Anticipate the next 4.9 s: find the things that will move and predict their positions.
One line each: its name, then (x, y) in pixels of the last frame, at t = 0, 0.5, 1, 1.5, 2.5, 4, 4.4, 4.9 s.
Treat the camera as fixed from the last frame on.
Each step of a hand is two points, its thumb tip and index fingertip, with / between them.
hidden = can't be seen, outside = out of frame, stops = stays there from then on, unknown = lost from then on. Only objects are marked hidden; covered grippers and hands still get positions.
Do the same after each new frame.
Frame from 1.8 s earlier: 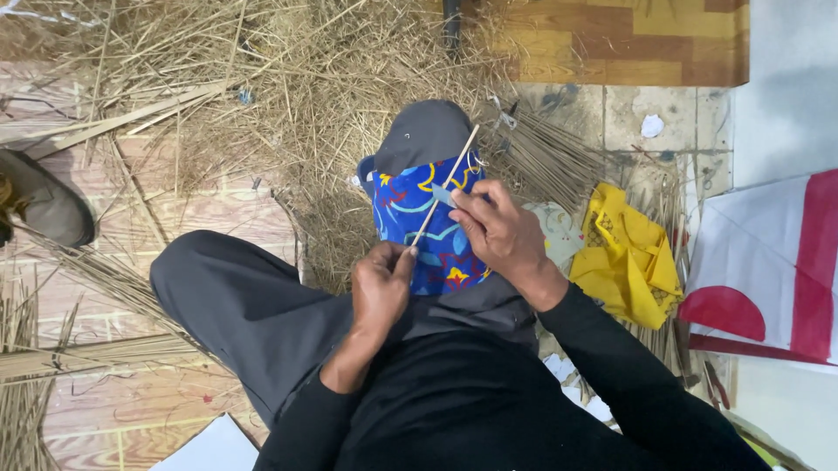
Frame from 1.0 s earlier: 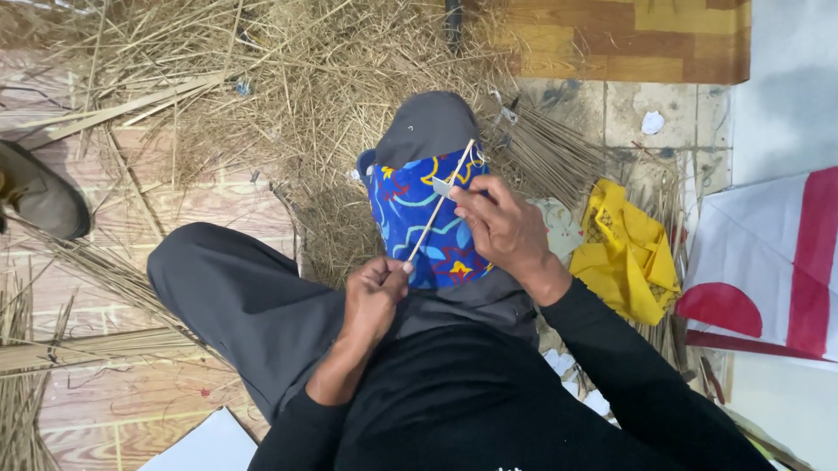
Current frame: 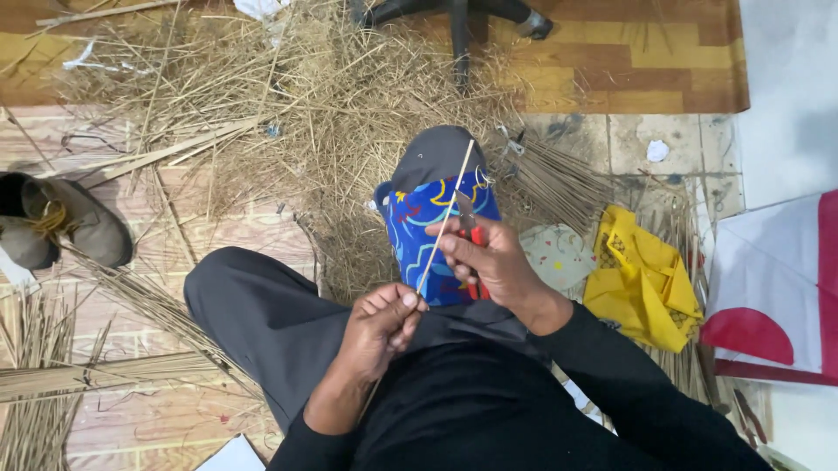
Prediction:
thin bamboo stick: (422, 281) (426, 286) (426, 286) (428, 287) (432, 283) (437, 238) (433, 226) (419, 245)
red utility knife: (477, 243) (479, 251) (471, 261) (481, 257) (480, 256) (471, 227) (471, 211) (451, 231)
left hand: (410, 293)/(420, 303) (419, 302)/(424, 299) (415, 298)/(426, 298) (421, 303)/(421, 300) (429, 298)/(428, 300) (434, 248)/(438, 254) (433, 236)/(434, 242) (418, 255)/(421, 260)
right hand: (445, 239)/(440, 229) (447, 243)/(448, 242) (440, 260)/(440, 256) (452, 246)/(445, 243) (454, 243)/(449, 241) (464, 231)/(451, 218) (462, 221)/(451, 206) (448, 229)/(441, 220)

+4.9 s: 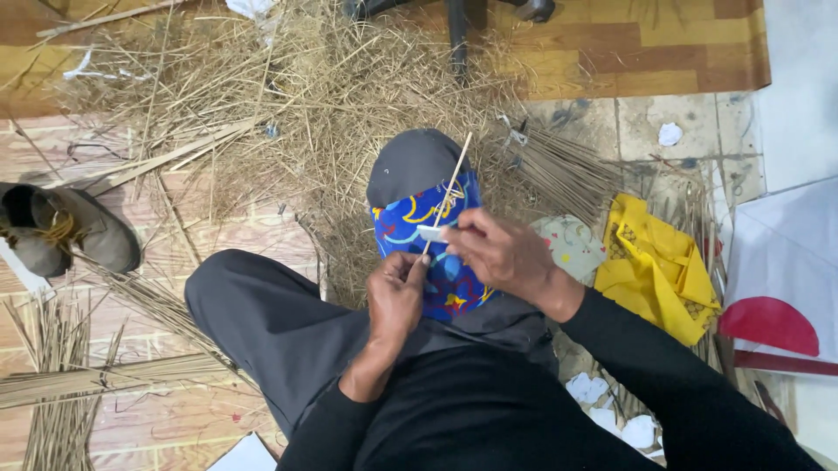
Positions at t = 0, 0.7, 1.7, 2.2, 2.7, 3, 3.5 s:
red utility knife: (456, 239) (474, 201) (452, 225) (449, 228) (455, 197) (462, 184) (451, 230)
left hand: (425, 262)/(429, 266) (425, 276)/(428, 281) (419, 280)/(423, 286) (424, 265)/(428, 270) (419, 270)/(425, 277) stops
right hand: (453, 238)/(445, 228) (463, 224)/(455, 213) (449, 231)/(443, 221) (447, 231)/(439, 222) (449, 212)/(440, 199) (458, 194)/(449, 183) (449, 227)/(441, 216)

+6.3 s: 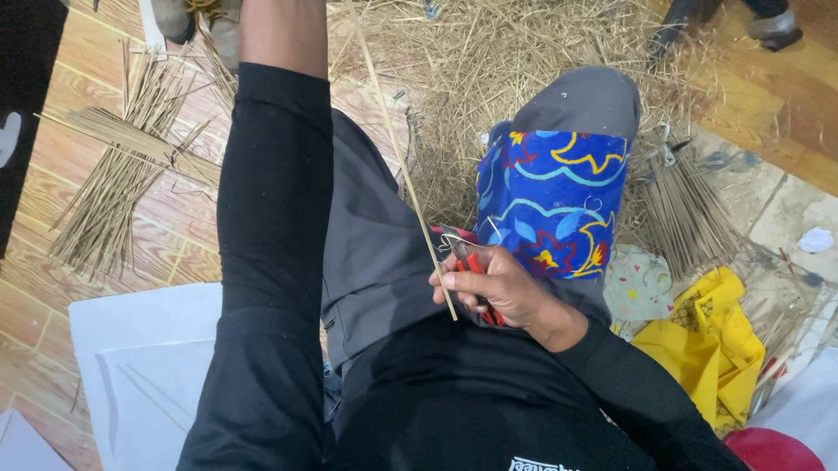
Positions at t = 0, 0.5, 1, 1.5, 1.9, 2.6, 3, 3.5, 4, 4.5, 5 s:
thin bamboo stick: (397, 150) (403, 135) (412, 119) (511, 205) (486, 255) (487, 248) (491, 253) (494, 255) (492, 254) (493, 254) (540, 222)
red utility knife: (477, 277) (474, 276) (498, 263) (659, 229) (587, 209) (612, 188) (602, 194) (605, 188) (632, 173) (688, 140) (657, 160)
right hand: (444, 278)/(442, 274) (444, 279)/(444, 276) (468, 262)/(457, 259) (659, 231)/(655, 200) (587, 219)/(588, 202) (607, 201)/(606, 181) (599, 204)/(597, 186) (601, 204)/(596, 182) (624, 188)/(623, 170) (680, 146)/(681, 131) (631, 146)/(629, 160)

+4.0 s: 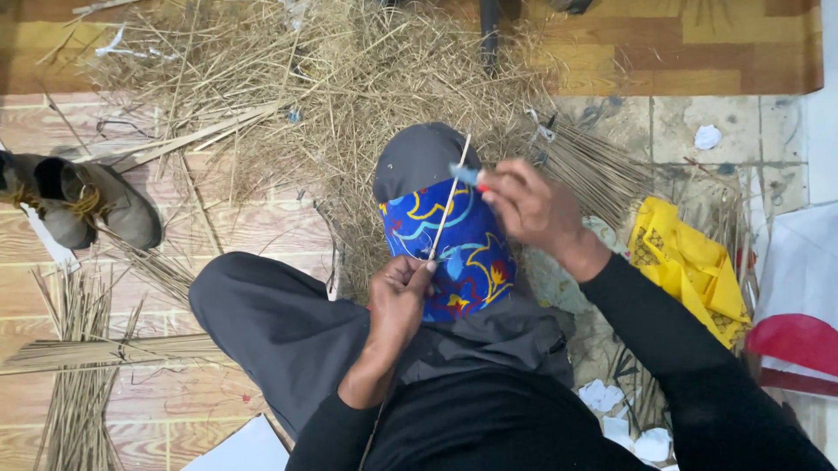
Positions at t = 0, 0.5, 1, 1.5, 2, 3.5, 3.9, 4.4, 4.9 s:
thin bamboo stick: (416, 304) (417, 303) (438, 258) (452, 234) (447, 206) (441, 205) stops
red utility knife: (486, 184) (516, 135) (500, 164) (539, 99) (464, 229) (463, 222) (457, 219) (457, 218) (459, 225)
left hand: (431, 267)/(435, 276) (430, 268)/(432, 277) (445, 240)/(447, 244) (434, 282)/(435, 290) (438, 233)/(440, 239) (434, 244)/(437, 244) (430, 241)/(434, 240) (430, 244)/(432, 243) (430, 234)/(431, 238)
right hand: (486, 200)/(478, 185) (513, 143)/(507, 131) (473, 163)/(480, 173) (513, 89)/(507, 94) (467, 236)/(453, 221) (455, 236)/(445, 221) stops

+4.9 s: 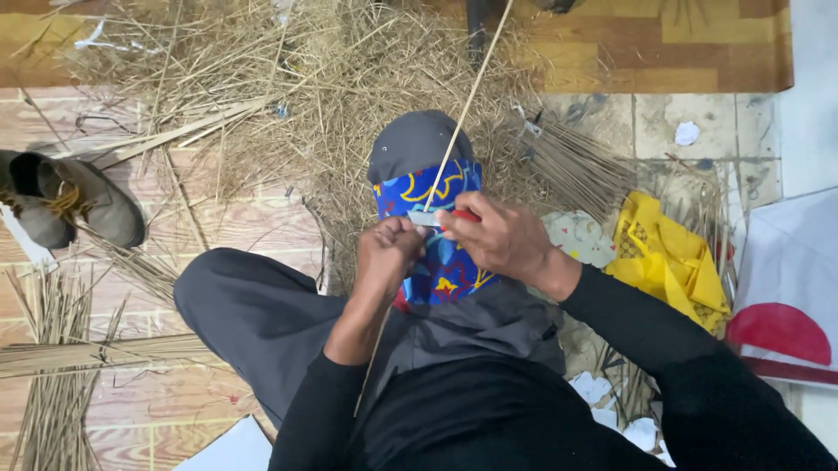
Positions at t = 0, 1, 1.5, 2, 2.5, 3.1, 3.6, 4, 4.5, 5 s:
thin bamboo stick: (431, 199) (453, 200) (460, 205) (455, 207) (455, 207) (445, 213) (444, 216) (442, 217) (441, 220) (450, 225)
red utility knife: (450, 220) (468, 221) (480, 215) (478, 215) (471, 229) (477, 211) (478, 202) (473, 202) (484, 196) (485, 222)
left hand: (421, 230)/(422, 234) (439, 232)/(442, 240) (440, 239)/(444, 247) (433, 242)/(437, 248) (436, 242)/(438, 249) (429, 245)/(434, 250) (427, 247)/(432, 252) (429, 245)/(435, 248) (439, 223)/(443, 228) (443, 240)/(448, 248)
right hand: (448, 232)/(440, 218) (464, 234)/(448, 212) (474, 228)/(464, 213) (471, 228)/(460, 213) (472, 230)/(461, 213) (467, 228)/(457, 215) (466, 223)/(458, 209) (468, 215)/(460, 199) (473, 212)/(467, 192) (476, 233)/(467, 214)

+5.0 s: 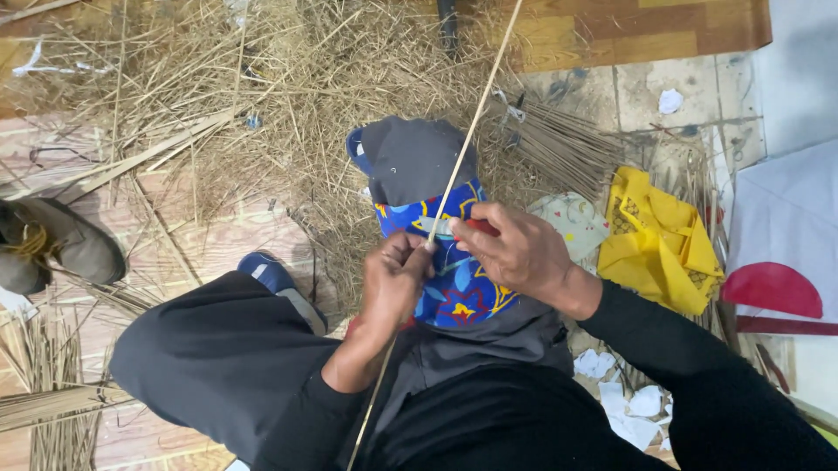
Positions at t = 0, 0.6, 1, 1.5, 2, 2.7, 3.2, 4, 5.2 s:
thin bamboo stick: (433, 229) (429, 226) (434, 225) (431, 230) (428, 231) (443, 224) (444, 231) (432, 251) (431, 239)
red utility knife: (467, 228) (457, 213) (482, 174) (482, 176) (489, 145) (521, 190) (481, 207) (513, 160) (579, 75)
left hand: (428, 245)/(433, 253) (426, 238)/(430, 246) (425, 245)/(430, 251) (424, 245)/(430, 251) (423, 239)/(429, 244) (434, 243)/(440, 247) (434, 257)/(438, 263) (426, 264)/(431, 270) (423, 257)/(428, 264)
right hand: (460, 240)/(448, 220) (453, 233)/(441, 217) (472, 188)/(468, 173) (477, 184)/(469, 166) (484, 158)/(478, 144) (505, 177)/(496, 171) (473, 214)/(475, 180) (509, 176)/(494, 160) (572, 79)/(569, 68)

